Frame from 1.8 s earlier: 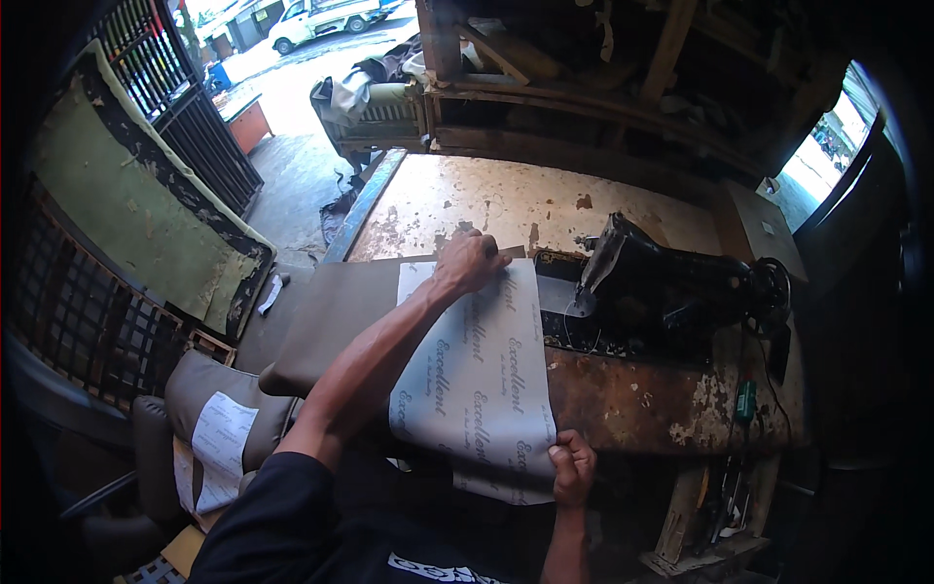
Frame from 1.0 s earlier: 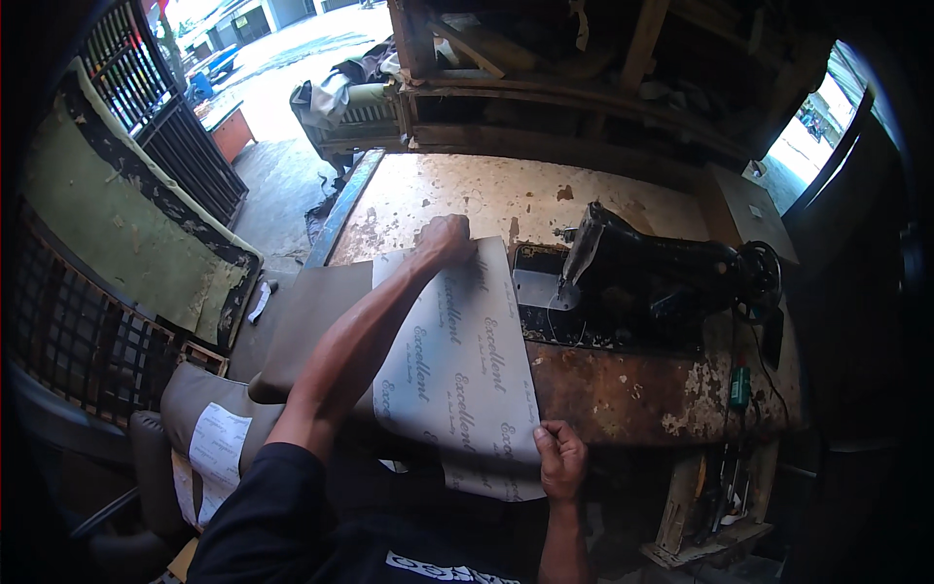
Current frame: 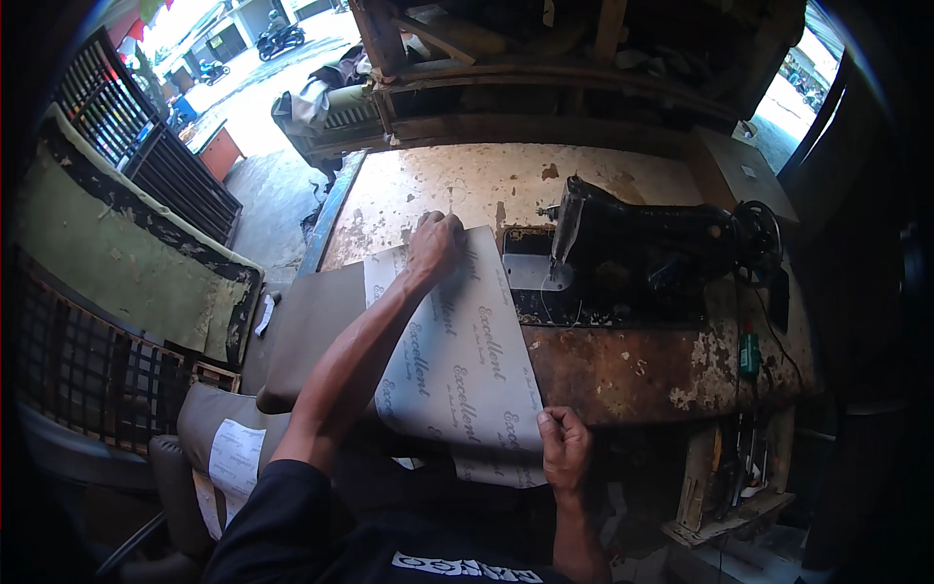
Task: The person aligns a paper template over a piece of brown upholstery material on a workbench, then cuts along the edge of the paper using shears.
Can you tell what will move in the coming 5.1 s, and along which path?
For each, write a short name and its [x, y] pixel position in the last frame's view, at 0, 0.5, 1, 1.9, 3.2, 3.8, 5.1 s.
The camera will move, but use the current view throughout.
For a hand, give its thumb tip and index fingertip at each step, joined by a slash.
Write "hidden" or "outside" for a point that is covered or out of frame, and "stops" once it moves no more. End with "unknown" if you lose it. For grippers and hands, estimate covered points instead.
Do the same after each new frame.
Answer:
brown upholstery material with white printed sheet: [441, 350] [437, 346] [417, 305] [435, 321] [436, 299] [447, 304] [443, 317]
left hand: [457, 237]/[455, 232] [452, 235]/[450, 227] [415, 106]/[411, 95] [443, 171]/[443, 163] [428, 123]/[426, 119] [460, 169]/[461, 163] [486, 191]/[487, 175]
right hand: [541, 415]/[542, 419] [519, 437]/[535, 425] [528, 437]/[526, 434] [538, 457]/[540, 455] [522, 305]/[547, 281] [512, 294]/[523, 300] [515, 308]/[522, 318]

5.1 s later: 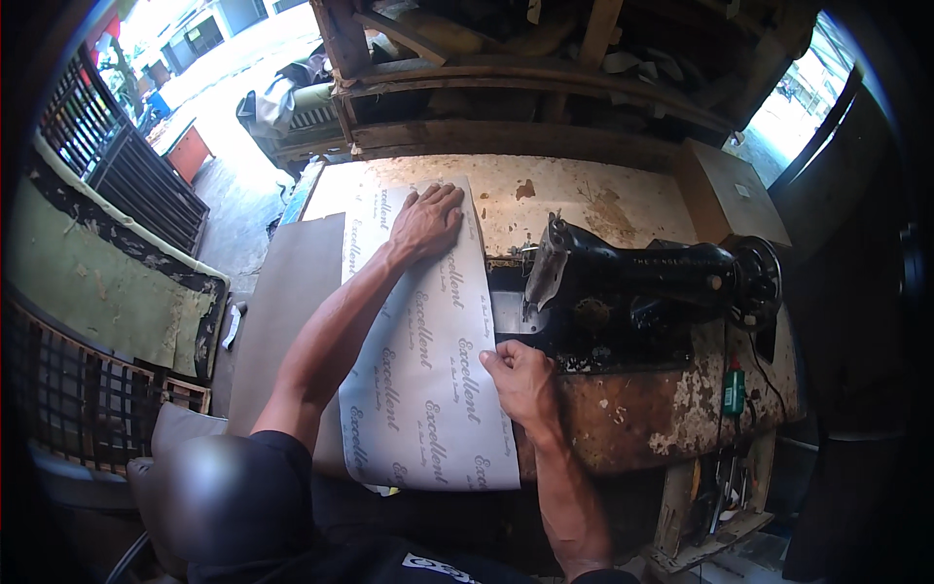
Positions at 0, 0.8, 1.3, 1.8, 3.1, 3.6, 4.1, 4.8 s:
brown upholstery material with white printed sheet: [409, 347] [421, 392] [409, 386] [415, 377] [420, 366] stops
right hand: [484, 350]/[492, 358] [505, 521]/[513, 523] [561, 380]/[555, 384] [574, 283]/[585, 265] [722, 411]/[735, 398] [702, 365]/[690, 357] [717, 407]/[704, 398] [700, 472]/[693, 463]

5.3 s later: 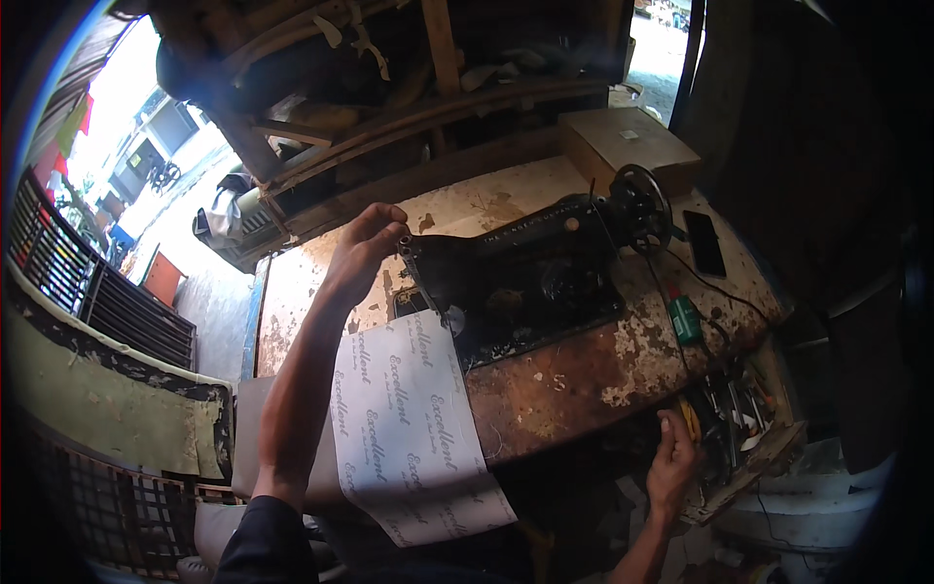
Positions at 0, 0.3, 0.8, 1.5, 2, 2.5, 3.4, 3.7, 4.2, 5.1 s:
orange-handled shears: hidden hidden hidden hidden hidden hidden [401, 527] [455, 551] [495, 509] [478, 508]
left hand: [399, 226]/[402, 222] [494, 407]/[509, 398] [583, 451]/[580, 451] [592, 469]/[597, 459] [559, 484]/[578, 463] [574, 523]/[579, 509] [395, 512]/[437, 521] [418, 537]/[467, 531] [434, 347]/[435, 345] [433, 433]/[453, 423]
right hand: [670, 417]/[666, 406] [576, 496]/[580, 485] [526, 478]/[528, 479] [525, 441]/[528, 443] [539, 445]/[542, 446] [592, 490]/[596, 487] [534, 526]/[544, 504] [447, 574]/[453, 520] [494, 532]/[495, 489] [503, 532]/[469, 489]

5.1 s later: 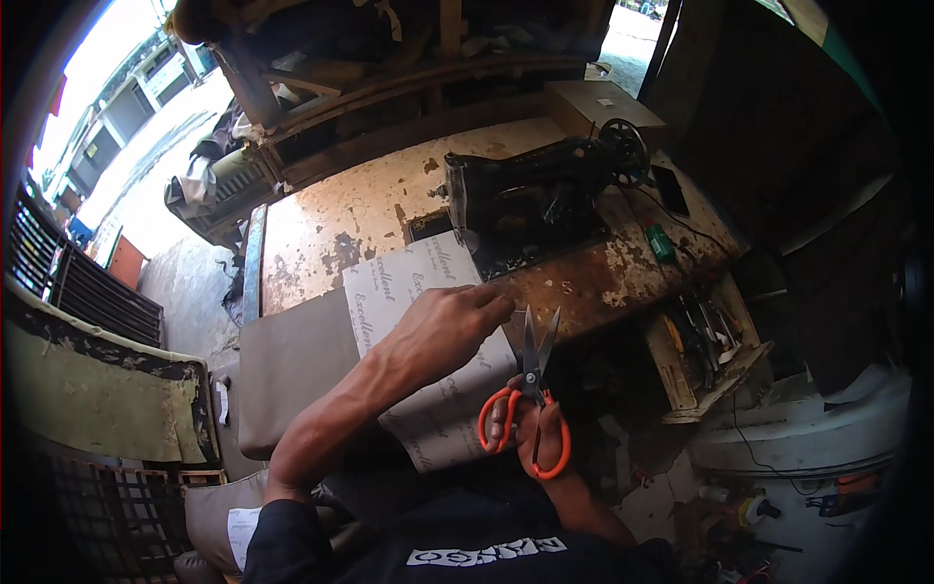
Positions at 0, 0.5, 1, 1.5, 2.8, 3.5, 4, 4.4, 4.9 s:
orange-handled shears: [530, 394] [550, 380] [571, 323] [599, 287] stops
left hand: [486, 319]/[507, 305] [479, 328]/[496, 315] [462, 366]/[474, 350] [432, 352]/[417, 331] [454, 242]/[453, 244] [447, 240]/[446, 238] [448, 241]/[448, 238] [449, 239]/[448, 237] [458, 242]/[458, 244]
right hand: [559, 412]/[510, 386] [577, 404]/[530, 378] [563, 340]/[581, 320] [595, 301]/[610, 270] [526, 302]/[533, 304] [527, 299]/[534, 303] [527, 299]/[535, 303] [528, 299]/[535, 303] [507, 264]/[514, 259]

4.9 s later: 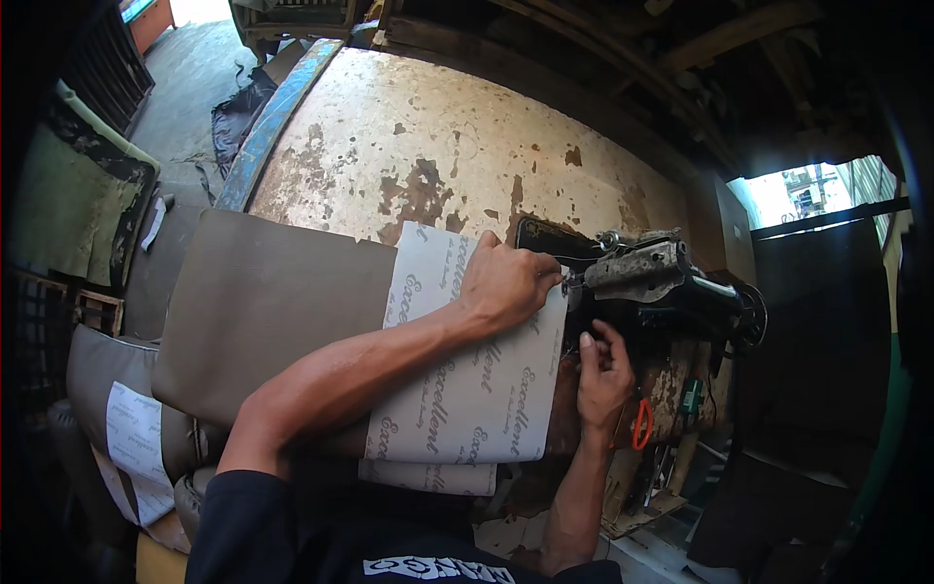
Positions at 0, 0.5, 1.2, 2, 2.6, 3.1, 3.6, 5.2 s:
brown upholstery material with white printed sheet: [430, 372] [430, 372] [423, 344] [431, 347] [434, 349] [436, 359] [427, 370] [427, 349]
black sewing machine handwheel: [749, 315] [749, 315] [749, 315] [749, 315] [749, 315] [719, 295] [733, 310] [734, 312]
left hand: [557, 278]/[552, 274] [541, 294]/[548, 285] [538, 335]/[548, 304] [546, 340]/[559, 309] [540, 339]/[555, 309] [539, 335]/[556, 308] [534, 333]/[546, 302] [538, 332]/[552, 296]
right hand: [585, 338]/[590, 332] [591, 369]/[589, 366] [587, 359]/[575, 353] [597, 220]/[583, 204] [567, 226]/[572, 206] [770, 265]/[767, 270] [728, 363]/[724, 351] [583, 291]/[573, 289]

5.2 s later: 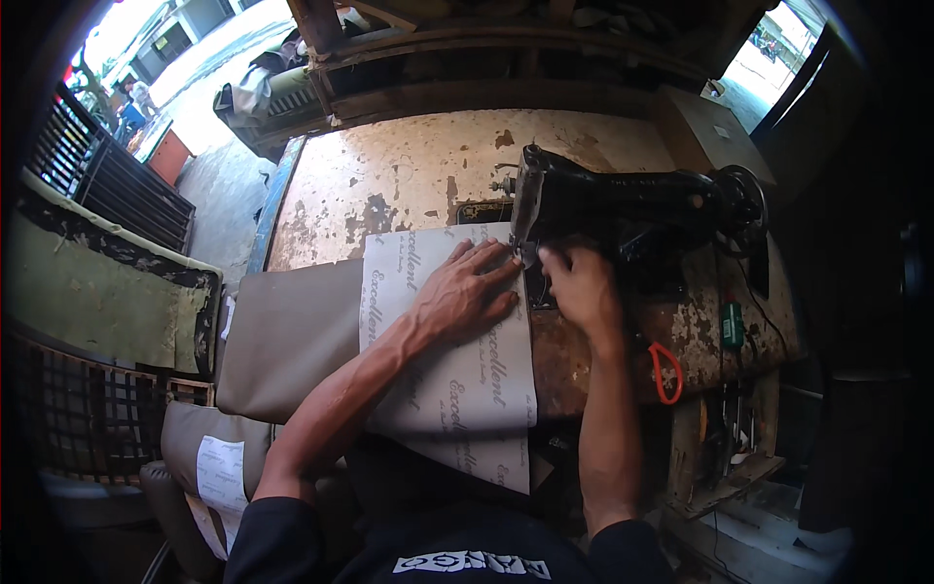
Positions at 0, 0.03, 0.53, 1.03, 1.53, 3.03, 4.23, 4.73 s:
brown upholstery material with white printed sheet: [416, 336] [413, 336] [426, 339] [424, 333] [423, 322] [427, 312] [427, 304] [438, 285]
left hand: [513, 300]/[520, 264] [509, 300]/[515, 264] [369, 364]/[360, 320] [371, 359]/[367, 317] [370, 330]/[369, 287] [386, 306]/[362, 302] [385, 261]/[379, 234] [387, 237]/[382, 214]
right hand: [547, 250]/[546, 254] [542, 271]/[541, 281] [510, 444]/[513, 432] [523, 447]/[517, 442] [523, 443]/[511, 431] [521, 451]/[518, 445] [517, 439]/[505, 445] [516, 431]/[505, 444]

